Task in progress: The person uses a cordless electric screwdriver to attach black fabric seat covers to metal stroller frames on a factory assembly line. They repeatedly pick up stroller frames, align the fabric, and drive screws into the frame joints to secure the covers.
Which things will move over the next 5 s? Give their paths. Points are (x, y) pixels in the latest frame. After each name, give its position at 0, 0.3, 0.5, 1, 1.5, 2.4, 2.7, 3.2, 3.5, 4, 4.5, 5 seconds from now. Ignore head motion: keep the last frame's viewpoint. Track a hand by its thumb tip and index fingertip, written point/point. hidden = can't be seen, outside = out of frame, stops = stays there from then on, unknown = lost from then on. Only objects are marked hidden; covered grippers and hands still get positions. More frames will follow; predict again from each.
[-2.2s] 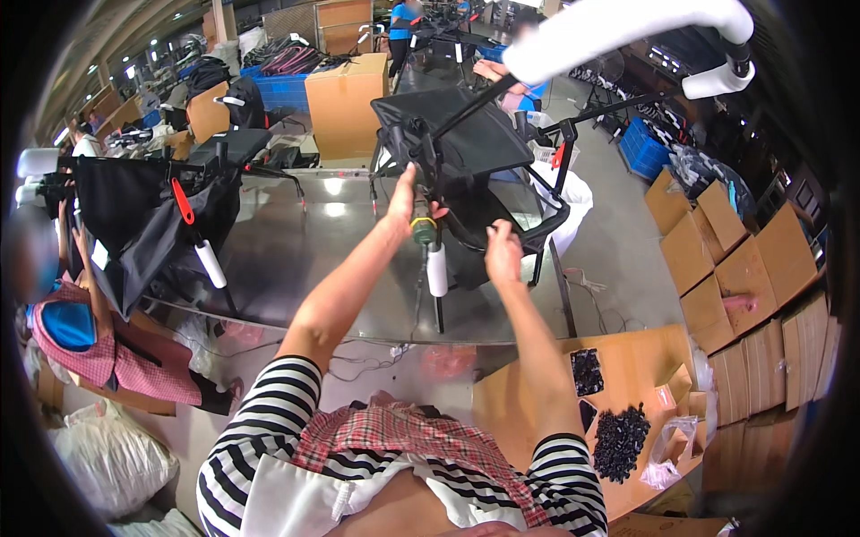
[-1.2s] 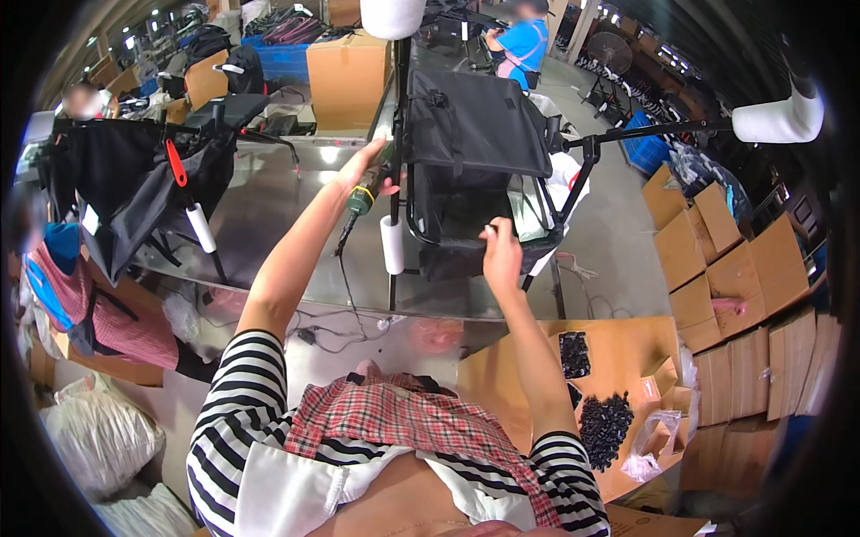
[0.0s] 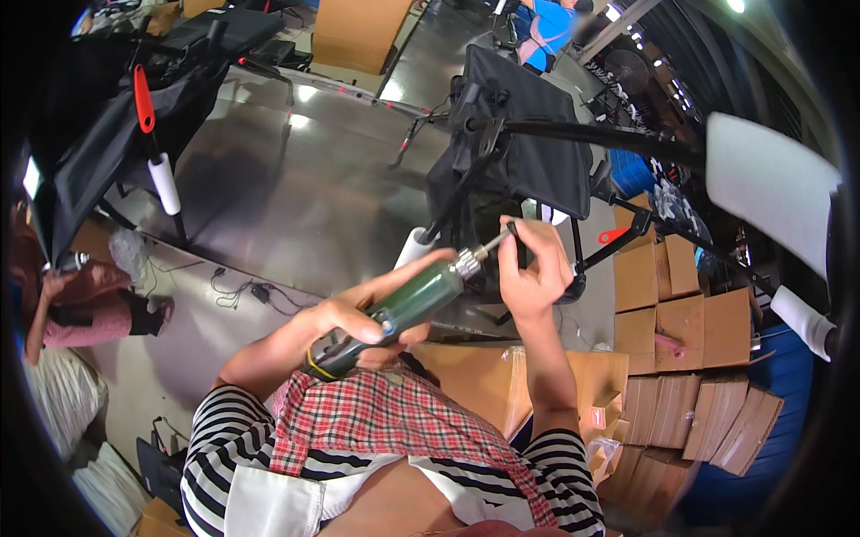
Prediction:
green electric screwdriver: (403, 306) (368, 257) (346, 217) (390, 166) (418, 171) (395, 219) (403, 277) (393, 264) (408, 261) (405, 262) stops
black stroller frame with fabric seat: (517, 188) (517, 188) (521, 175) (526, 184) (519, 185) (531, 199) (514, 258) (521, 260) (535, 244) (545, 245) (577, 267) (560, 248)
small black screw clip: (512, 230) (471, 204) (426, 162) (456, 101) (474, 95) (421, 62) (448, 102) (439, 100) (465, 98) (470, 97) (468, 93) (451, 112)
left hand: (379, 347)/(446, 261) (295, 291)/(408, 225) (279, 253)/(381, 187) (362, 191)/(410, 142) (402, 200)/(436, 141) (393, 269)/(391, 141) (405, 322)/(396, 183) (400, 309)/(378, 176) (420, 302)/(405, 164) (412, 310)/(402, 163) (412, 299)/(402, 159) (411, 302)/(403, 171)
right hand: (511, 231)/(520, 220) (522, 155)/(542, 129) (492, 99)/(498, 80) (568, 189)/(570, 192) (509, 220)/(504, 184) (629, 333)/(673, 242) (520, 331)/(542, 286) (634, 236)/(633, 236) (669, 184)/(672, 161) (625, 187)/(672, 109) (683, 100)/(731, 94) unknown

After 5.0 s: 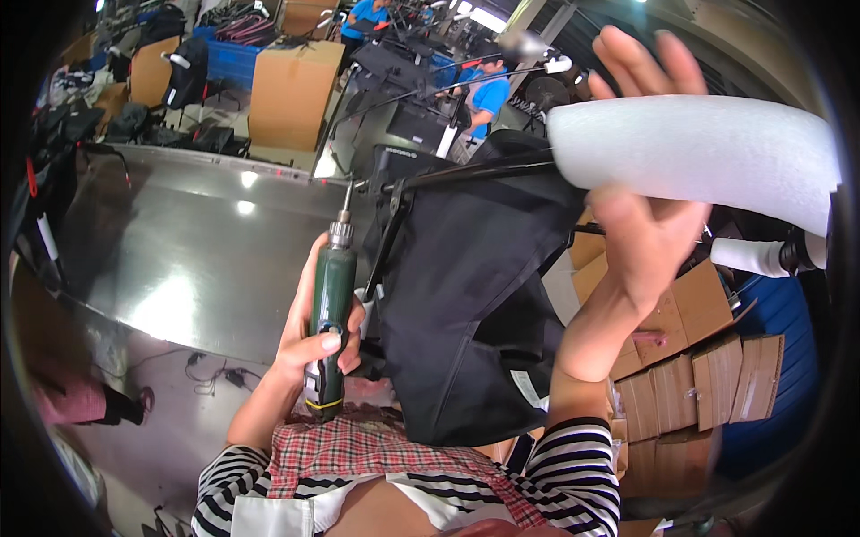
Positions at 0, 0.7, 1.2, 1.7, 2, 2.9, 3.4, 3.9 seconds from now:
green electric screwdriver: (331, 309) (333, 305) (335, 303) (349, 297) (383, 306) (407, 310) (420, 323) (429, 320)
black stroller frame with fabric seat: (470, 275) (462, 279) (460, 267) (456, 270) (473, 279) (480, 276) (485, 281) (506, 285)
small black screw clip: (351, 181) (361, 171) (359, 169) (404, 151) (468, 165) (499, 163) (500, 157) (515, 163)
left hand: (341, 339)/(325, 238) (344, 340)/(334, 234) (344, 344)/(335, 232) (360, 368)/(356, 226) (394, 397)/(393, 234) (423, 391)/(416, 226) (449, 392)/(416, 225) (433, 391)/(427, 230)
right hand: (592, 176)/(645, 55) (576, 182)/(583, 157) (571, 157)/(575, 130) (492, 175)/(503, 117) (515, 163)/(522, 123) (506, 169)/(515, 145) (502, 166)/(509, 140) (510, 174)/(519, 140)

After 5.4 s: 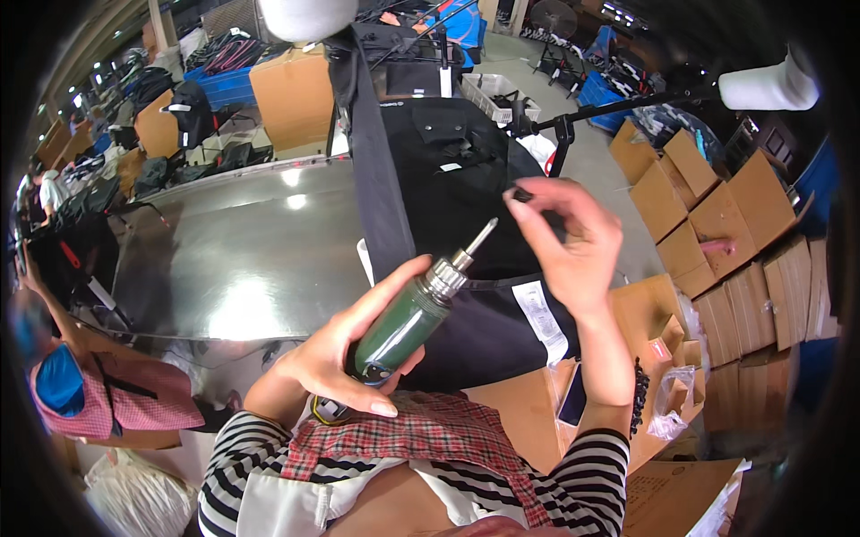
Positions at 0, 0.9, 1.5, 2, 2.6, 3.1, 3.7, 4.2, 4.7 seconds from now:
green electric screwdriver: (398, 329) (341, 333) (248, 249) (283, 244) (284, 210) (315, 144) (320, 232) (361, 238) (375, 247)
small black screw clip: (519, 195) (429, 194) (255, 98) (289, 105) (271, 57) outside (338, 52) (379, 100) (378, 98)
left hand: (396, 416)/(420, 265) (319, 421)/(368, 249) (232, 305)/(262, 178) (281, 285)/(283, 173) (292, 242)/(262, 140) (348, 156)/(274, 75) (365, 278)/(302, 156) (395, 295)/(349, 172) (409, 286)/(357, 173)
right hand: (525, 207)/(532, 188) (454, 219)/(443, 171) (321, 176)/(324, 183) (404, 82)/(390, 56) (375, 99)/(375, 78) (393, 111)/(399, 97) (386, 100)/(384, 67) (396, 99)/(389, 73) (390, 99)/(385, 74)

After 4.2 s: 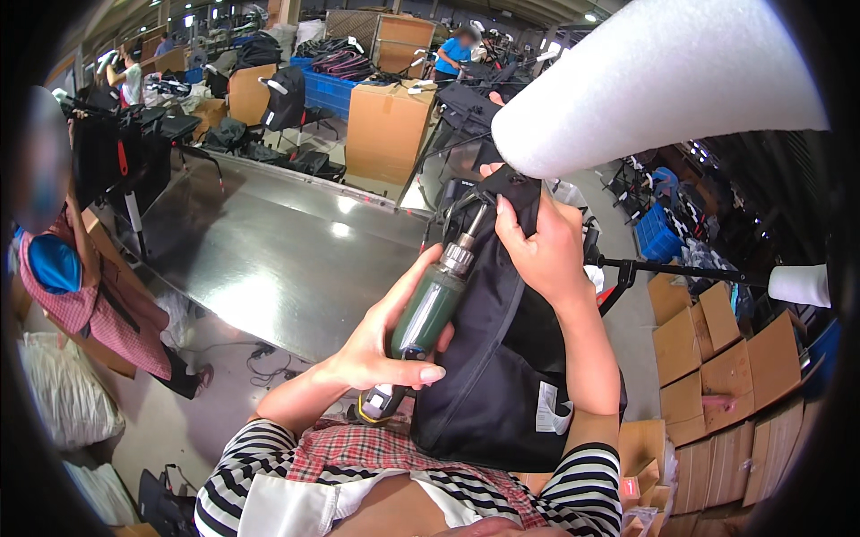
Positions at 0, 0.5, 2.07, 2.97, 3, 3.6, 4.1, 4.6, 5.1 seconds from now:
green electric screwdriver: (425, 315) (435, 328) (418, 328) (333, 389) (335, 397) (508, 372) (497, 379) (529, 355) (526, 356)
black stroller frame with fabric seat: (508, 322) (513, 320) (507, 320) (523, 324) (523, 324) (523, 324) (527, 324) (532, 279) (609, 326)
left hand: (438, 377)/(432, 250) (453, 373)/(440, 255) (431, 355)/(453, 251) (368, 390)/(376, 352) (373, 405)/(386, 373) (519, 369)/(545, 333) (505, 376)/(525, 340) (549, 353)/(559, 302) (540, 359)/(561, 309)
right hand: (499, 204)/(502, 178) (494, 201)/(498, 178) (490, 192)/(493, 180) (584, 310)/(597, 273) (603, 318)/(612, 293) (499, 399)/(496, 393) (500, 386)/(489, 382) (680, 495)/(680, 487) (588, 325)/(585, 329)

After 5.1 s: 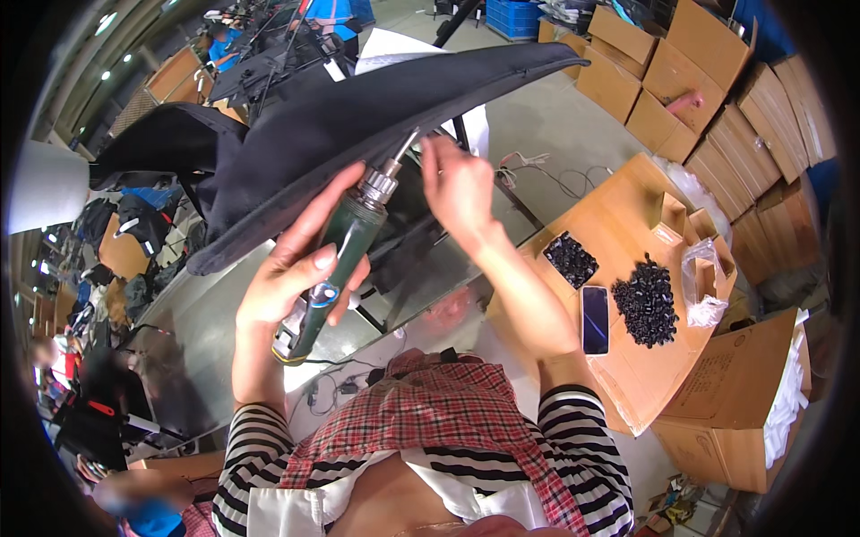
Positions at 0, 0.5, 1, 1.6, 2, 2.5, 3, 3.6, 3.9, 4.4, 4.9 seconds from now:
green electric screwdriver: (340, 255) (341, 252) (336, 236) (344, 235) (347, 240) (369, 286) (339, 403) (329, 393) (326, 390) (322, 330) (335, 321)
black stroller frame with fabric seat: (376, 148) (375, 141) (372, 129) (378, 132) (375, 136) (389, 161) (399, 206) (216, 305) (145, 353) stops
left hand: (332, 255)/(352, 171) (338, 255)/(358, 169) (334, 229)/(352, 149) (342, 227)/(358, 147) (347, 232)/(362, 152) (375, 271)/(397, 247) (382, 374)/(392, 351) (335, 404)/(332, 390) (325, 386)/(323, 376) (326, 318)/(324, 322) (337, 321)/(336, 318)
right hand: (438, 143)/(443, 148) (453, 121)/(465, 113) (459, 99)/(470, 95) (453, 102)/(468, 95) (464, 111)/(479, 103) (488, 151)/(497, 144) (575, 149)/(586, 152) (255, 213)/(257, 227) (251, 220)/(261, 224) (330, 59)/(348, 49) (304, 92)/(311, 97)

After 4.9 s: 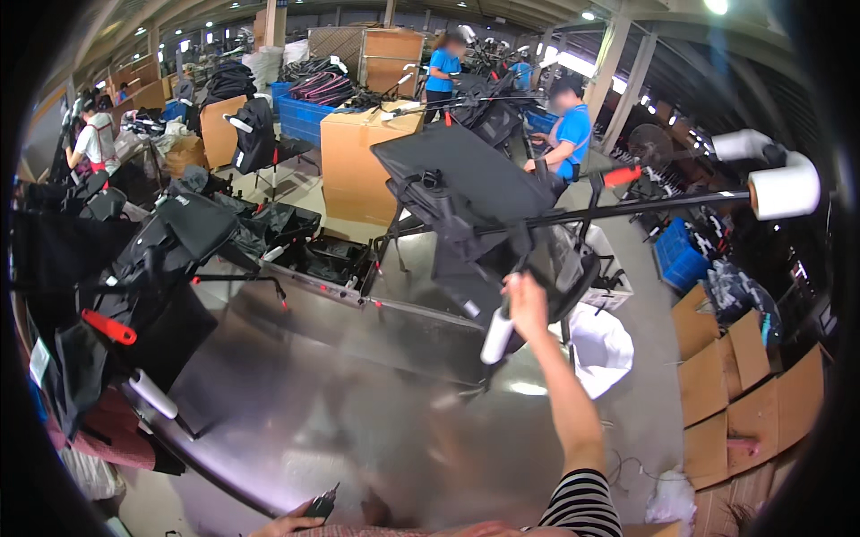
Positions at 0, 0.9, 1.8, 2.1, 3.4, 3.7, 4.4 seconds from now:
green electric screwdriver: (320, 507) outside outside outside outside (243, 512) outside
black stroller frame with fabric seat: (484, 215) (487, 469) (482, 391) (482, 391) (540, 416) (518, 435) (522, 440)
small black screw clip: hidden hidden hidden outside (277, 510) (301, 452) (319, 461)
left hand: (323, 518)/(322, 496) outside outside unknown
right hand: (513, 275)/(512, 283) outside outside outside (451, 324)/(467, 298) (517, 449)/(526, 432) (444, 466)/(451, 450)

